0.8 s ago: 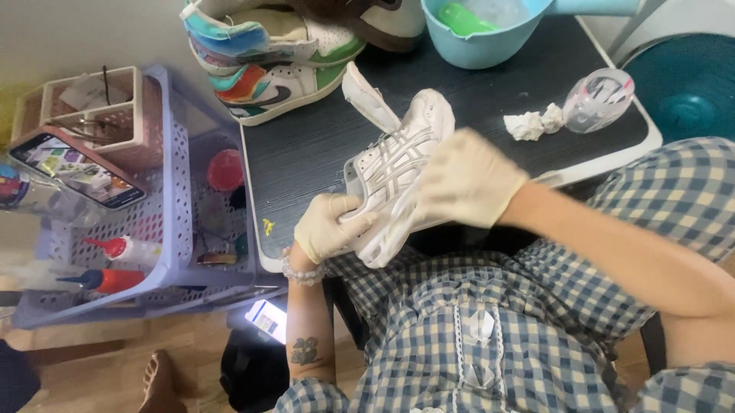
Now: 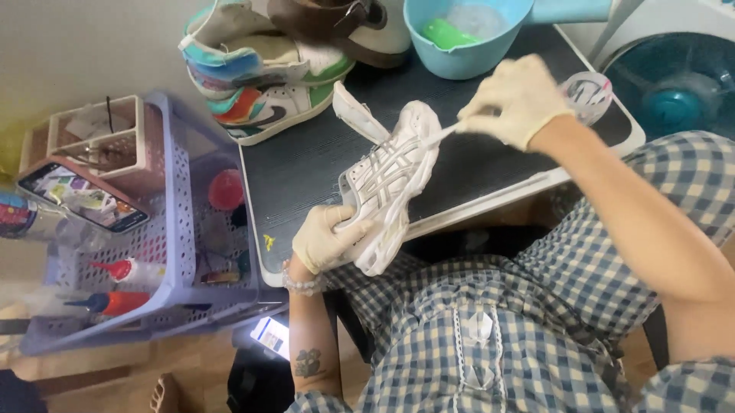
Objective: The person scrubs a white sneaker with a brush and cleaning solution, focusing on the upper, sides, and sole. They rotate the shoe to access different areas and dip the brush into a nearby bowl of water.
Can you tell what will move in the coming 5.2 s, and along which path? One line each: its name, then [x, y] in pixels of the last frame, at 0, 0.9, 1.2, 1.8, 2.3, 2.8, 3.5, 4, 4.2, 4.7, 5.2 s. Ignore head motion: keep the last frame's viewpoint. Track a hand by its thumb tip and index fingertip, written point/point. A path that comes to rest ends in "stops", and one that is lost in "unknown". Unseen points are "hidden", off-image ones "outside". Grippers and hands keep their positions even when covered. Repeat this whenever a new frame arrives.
white toothbrush: [452, 130] [446, 113] [444, 116] [449, 107] [454, 119] [455, 130] [434, 165] [398, 219] [424, 183] [413, 209] [414, 225]
left hand: [370, 222]/[340, 236] [371, 220]/[339, 234] [374, 226]/[347, 238] [373, 218]/[339, 233] [368, 218]/[335, 231] [370, 220]/[348, 234] [369, 223]/[348, 234] [371, 221]/[352, 233] [368, 220]/[351, 234] [356, 224]/[362, 221] [364, 231]/[365, 213]
right hand: [456, 125]/[462, 120] [445, 114]/[455, 114] [442, 115]/[455, 115] [451, 106]/[468, 110] [463, 116]/[474, 118] [454, 127]/[473, 122] [430, 166]/[449, 164] [404, 219]/[416, 212] [426, 180]/[441, 173] [421, 207]/[429, 199] [425, 225]/[425, 210]

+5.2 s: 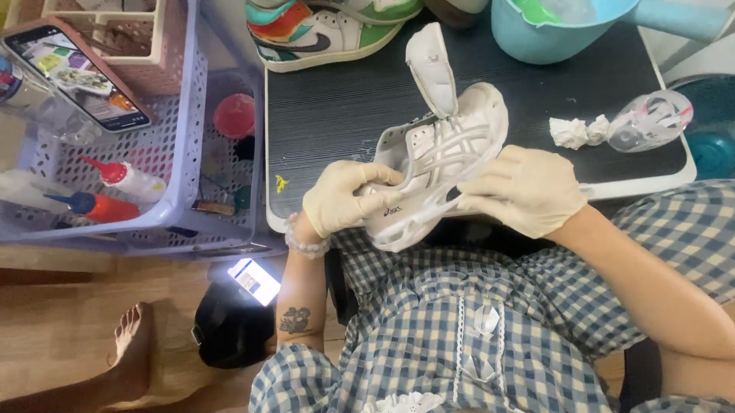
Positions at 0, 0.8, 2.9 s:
white sneaker: [440, 163] [445, 125] [434, 122]
left hand: [397, 198]/[400, 180] [427, 191]/[428, 168] [416, 161]/[442, 162]
right hand: [463, 209]/[466, 193] [479, 231]/[453, 209] unknown

